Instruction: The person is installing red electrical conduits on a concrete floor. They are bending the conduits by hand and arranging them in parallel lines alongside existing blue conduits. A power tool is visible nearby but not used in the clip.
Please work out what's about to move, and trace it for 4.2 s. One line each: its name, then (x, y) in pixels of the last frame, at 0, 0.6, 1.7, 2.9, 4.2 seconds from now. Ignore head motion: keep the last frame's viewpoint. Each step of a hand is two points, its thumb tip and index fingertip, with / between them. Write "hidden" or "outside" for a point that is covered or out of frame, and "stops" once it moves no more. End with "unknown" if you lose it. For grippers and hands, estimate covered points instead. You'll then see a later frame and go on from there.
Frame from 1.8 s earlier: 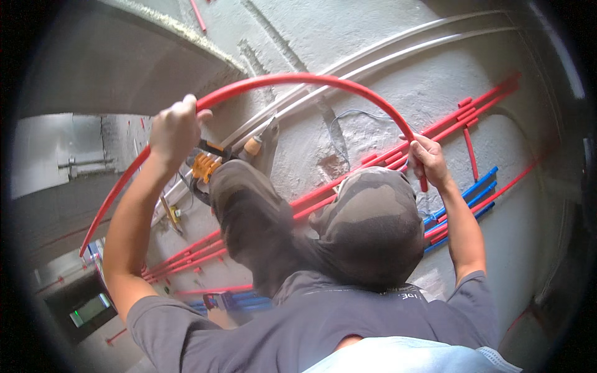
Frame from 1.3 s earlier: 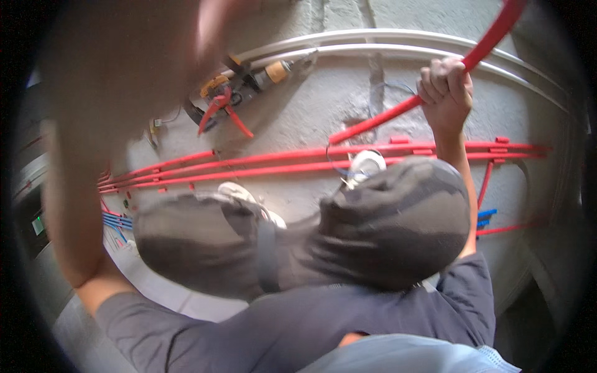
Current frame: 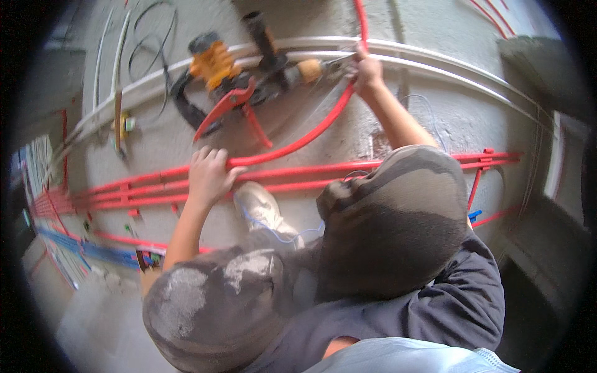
long bent red conduit: (360, 65) (412, 62) (393, 89) (309, 63) (355, 80)
gray pipe-bending spring: hidden (219, 190) hidden hidden (217, 213)
left hand: (237, 163)/(221, 160) (210, 199)/(208, 192) (265, 161)/(261, 150) (232, 161)/(226, 162) (180, 174)/(179, 166)
right hand: (358, 41)/(357, 55) (416, 49)/(409, 64) (419, 98)/(382, 89) (458, 164)/(460, 166) (389, 48)/(403, 52)

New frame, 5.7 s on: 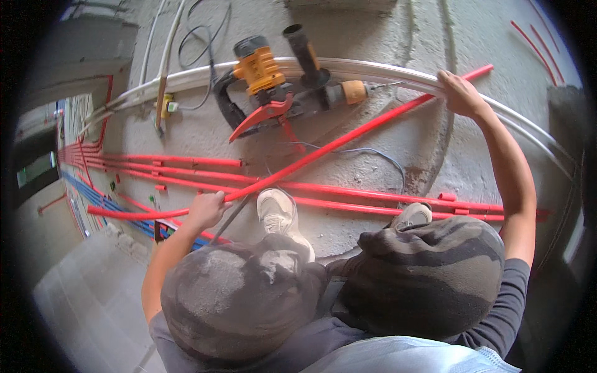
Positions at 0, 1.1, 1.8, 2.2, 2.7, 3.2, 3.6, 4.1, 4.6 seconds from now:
long bent red conduit: (317, 154) (344, 153) (378, 111) (387, 92) (402, 83) (408, 95) (410, 90) (393, 87) (391, 83)
pair of long white conduits: (350, 71) (363, 75) (366, 68) stops
left hand: (230, 204)/(217, 202) (314, 192)/(301, 193) (295, 212)/(283, 207) (355, 185)/(342, 185) (382, 129)/(369, 130) (358, 168)/(344, 165) (285, 163)/(284, 157) (276, 169)/(271, 160) (306, 174)/(291, 174)
right hand: (451, 92)/(445, 82) (450, 97)/(445, 87) (417, 35)/(431, 32) (383, 6)/(386, 1) (404, 32)/(409, 29) (407, 34)/(410, 28) (414, 31)/(418, 24) (404, 0)/outside (361, 148)/(358, 140)

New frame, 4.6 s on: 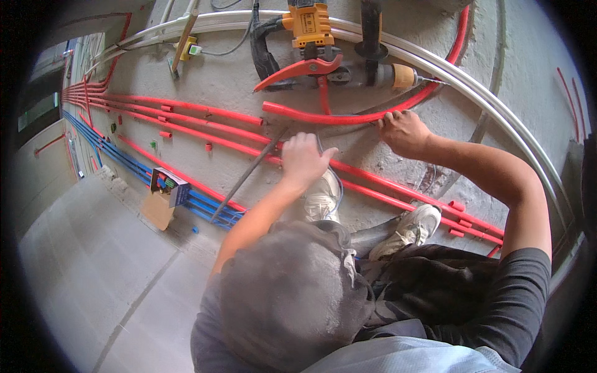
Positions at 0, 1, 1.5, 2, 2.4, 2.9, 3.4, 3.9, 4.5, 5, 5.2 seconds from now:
long bent red conduit: (437, 82) (442, 84) (436, 87) (420, 83) (417, 79) (419, 77) (411, 78) stops
thin blue wire: (338, 182) (298, 165) (336, 163) (336, 163) (336, 163) hidden hidden hidden hidden hidden hidden
left hand: (327, 145)/(312, 142) (266, 149)/(271, 124) (308, 125)/(293, 115) (310, 130)/(293, 123) (309, 125)/(297, 121) (295, 126)/(293, 118) (292, 128)/(285, 110) (252, 278)/(236, 266) (532, 67)/(519, 66) (515, 7)/(511, 9) outside
right hand: (389, 134)/(387, 126) (344, 175)/(340, 169) (357, 128)/(361, 118) (357, 127)/(363, 118) (397, 105)/(397, 97) (442, 49)/(444, 51) (470, 210)/(471, 208) (454, 304)/(451, 302) (546, 259)/(540, 263) unknown

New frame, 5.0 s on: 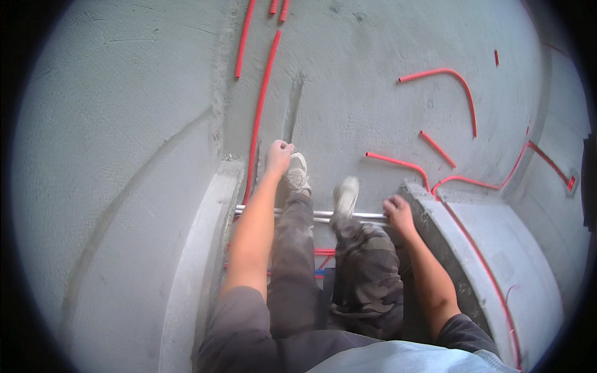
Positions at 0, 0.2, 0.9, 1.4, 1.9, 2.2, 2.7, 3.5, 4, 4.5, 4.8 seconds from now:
long bent red conduit: (248, 191) (248, 191) (259, 186) (258, 172) stops
left hand: (290, 146)/(286, 149) (282, 128)/(278, 131) (273, 93)/(264, 95) (268, 74)/(262, 83) (269, 71)/(263, 81) (269, 72)/(261, 79) (268, 74)/(257, 65) (270, 75)/(258, 67) (267, 74)/(258, 65) stops
right hand: (384, 202)/(384, 205) (391, 120)/(391, 121) (282, 12)/(270, 9) (280, 15)/(271, 9) (279, 19)/(268, 18) (278, 20)/(268, 19) (277, 19)/(267, 18) (279, 15)/(270, 11) stops

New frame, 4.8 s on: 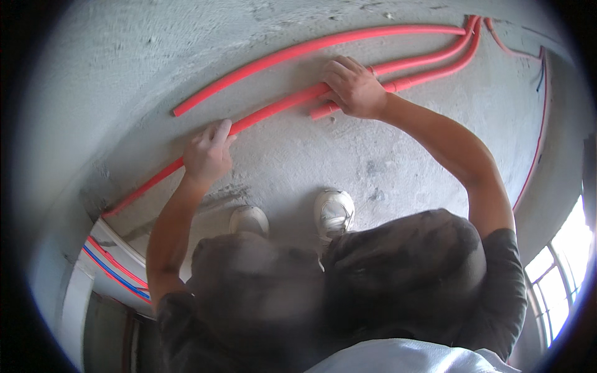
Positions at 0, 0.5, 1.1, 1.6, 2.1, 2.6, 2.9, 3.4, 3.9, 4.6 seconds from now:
long bent red conduit: (140, 191) (137, 184) (128, 197) (126, 195) (126, 195) (126, 195) (126, 195) (126, 195) (126, 195) (129, 207)
left hand: (233, 137)/(231, 122) (223, 133)/(218, 118) (217, 138)/(206, 129) (203, 197)/(199, 193) (201, 266)/(202, 261) (232, 340)/(233, 333) (234, 358)/(239, 356) (178, 352)/(183, 352) (90, 305)/(91, 303) (63, 186)/(57, 175)
right hand: (324, 99)/(323, 82) (312, 100)/(318, 87) (307, 101)/(308, 86) (327, 87)/(332, 69) (354, 84)/(343, 65) (264, 296)/(278, 288) (169, 295)/(180, 290) (138, 311)/(143, 307) (128, 300)/(136, 301) (79, 203)/(78, 196)

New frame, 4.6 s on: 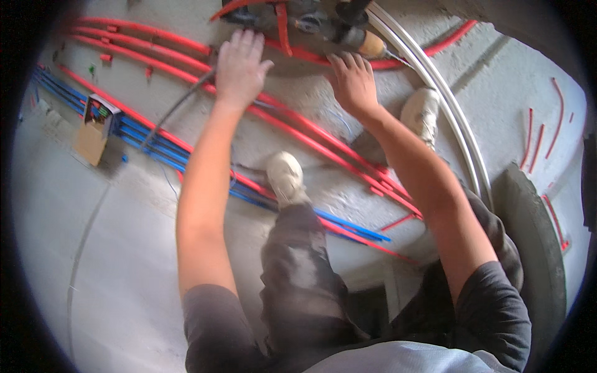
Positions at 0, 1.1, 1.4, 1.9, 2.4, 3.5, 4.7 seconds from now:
long bent red conduit: (429, 52) (415, 46) (409, 36) (398, 34) (412, 48) (416, 56) (417, 60)
left hand: (271, 62)/(262, 34) (278, 58)/(260, 47) (275, 55)/(257, 43) (275, 56)/(254, 44) (289, 68)/(263, 61) (298, 82)/(269, 82) (285, 79)/(279, 65)
right hand: (329, 74)/(332, 57) (367, 71)/(370, 59) (354, 67)/(368, 58) (345, 66)/(349, 58) (347, 69)/(363, 58) (330, 78)/(338, 63) (324, 78)/(320, 68)

